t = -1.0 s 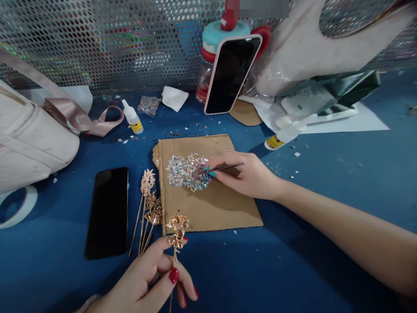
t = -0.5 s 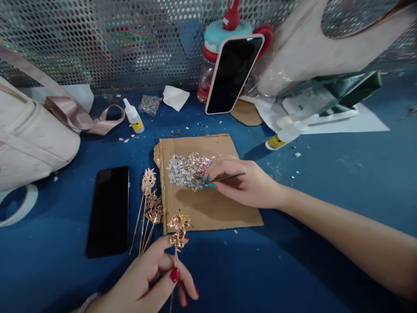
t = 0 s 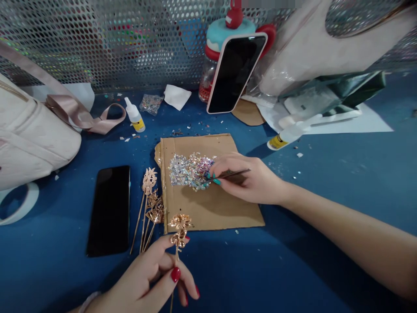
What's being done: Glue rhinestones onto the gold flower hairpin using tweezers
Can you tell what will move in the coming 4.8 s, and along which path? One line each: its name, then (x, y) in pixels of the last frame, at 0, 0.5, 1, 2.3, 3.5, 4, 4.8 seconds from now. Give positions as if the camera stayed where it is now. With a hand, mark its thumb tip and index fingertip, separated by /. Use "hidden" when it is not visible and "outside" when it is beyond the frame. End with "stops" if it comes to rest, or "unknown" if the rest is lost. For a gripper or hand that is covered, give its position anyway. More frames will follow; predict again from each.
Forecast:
metal tweezers: (228, 176) (229, 177) (223, 173) (228, 165) (222, 153) stops
left hand: (180, 267)/(189, 249) (181, 266)/(189, 247) (178, 266)/(186, 243) (179, 266)/(188, 243) (179, 266)/(186, 243) (179, 266)/(187, 240) (180, 267)/(188, 239)
right hand: (222, 178)/(217, 182) (219, 179)/(214, 184) (214, 175)/(210, 178) (221, 167)/(215, 168) (215, 160)/(214, 157) stops

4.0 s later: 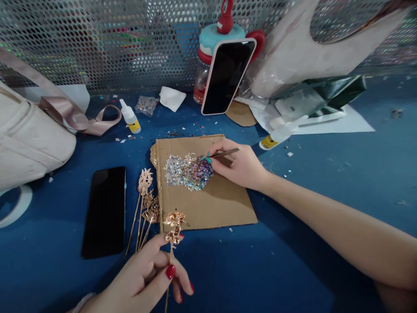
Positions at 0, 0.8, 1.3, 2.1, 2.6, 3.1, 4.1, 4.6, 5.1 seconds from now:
gold flower hairpin: (173, 237) (173, 238) (174, 238) (174, 238) (174, 239) (174, 238) (173, 238) (174, 235) (187, 233)
metal tweezers: (218, 155) (217, 156) (222, 157) (222, 159) (222, 160) (228, 154) (220, 175) (221, 176) (223, 181)
left hand: (174, 265)/(182, 240) (175, 266)/(183, 238) (175, 264)/(183, 241) (176, 266)/(185, 242) (177, 268)/(184, 239) (176, 267)/(184, 242) (175, 265)/(183, 244) (174, 263)/(181, 241) (192, 255)/(195, 245)
right hand: (212, 161)/(210, 159) (212, 161)/(209, 160) (214, 163)/(211, 161) (213, 164)/(210, 164) (215, 164)/(211, 164) (215, 163)/(218, 159) (218, 185)/(217, 178) (218, 186)/(215, 178) (219, 191)/(217, 184)

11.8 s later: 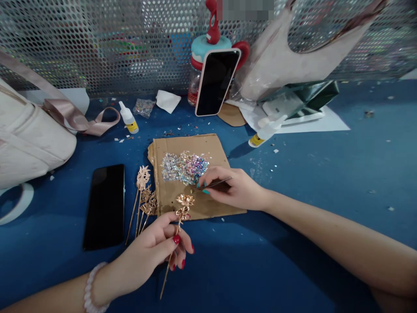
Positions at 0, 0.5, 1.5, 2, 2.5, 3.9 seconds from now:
metal tweezers: (213, 184) (215, 184) (213, 188) (214, 187) (214, 187) (225, 179)
right hand: (207, 189)/(205, 188) (209, 190)/(207, 187) (208, 191)/(207, 192) (208, 191)/(207, 192) (208, 190)/(207, 191) (213, 187)/(215, 183)

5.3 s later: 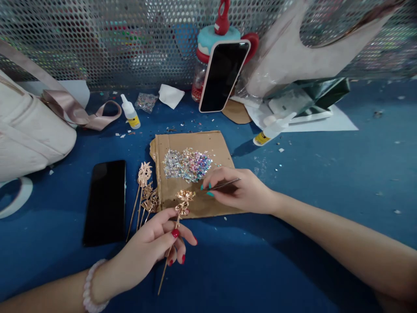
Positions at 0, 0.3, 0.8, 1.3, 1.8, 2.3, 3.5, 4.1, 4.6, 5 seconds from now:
metal tweezers: (218, 186) (220, 186) (219, 193) (219, 193) (218, 193) (218, 191) (218, 194) (218, 196) (216, 191) (215, 190)
right hand: (211, 191)/(211, 191) (214, 191)/(212, 190) (212, 195)/(212, 200) (213, 195)/(210, 199) (212, 194)/(211, 199) (211, 193)/(210, 196) (212, 195)/(210, 199) (213, 197)/(211, 200) (212, 194)/(209, 197) (210, 194)/(208, 195)

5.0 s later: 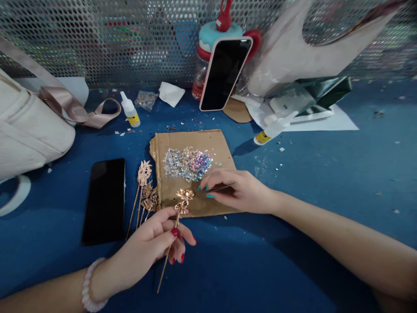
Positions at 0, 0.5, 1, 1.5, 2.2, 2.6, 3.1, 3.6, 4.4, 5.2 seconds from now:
gold flower hairpin: (179, 212) (180, 213) (183, 219) (183, 229) (183, 228) stops
metal tweezers: (216, 189) (216, 189) (233, 182) (226, 210) (226, 213) (226, 215) (226, 217) (226, 215) stops
left hand: (180, 233)/(185, 217) (181, 233)/(186, 216) (180, 237)/(187, 213) (176, 241)/(189, 218) (176, 243)/(188, 220) (176, 243)/(186, 220) (176, 240)/(187, 220) (178, 239)/(187, 219) (178, 238)/(187, 219) (178, 234)/(187, 218)
right hand: (210, 193)/(208, 194) (209, 193)/(207, 194) (220, 191)/(220, 190) (219, 217)/(215, 219) (219, 219)/(214, 223) (218, 219)/(214, 223) (219, 220)/(216, 226) (218, 217)/(216, 224) stops

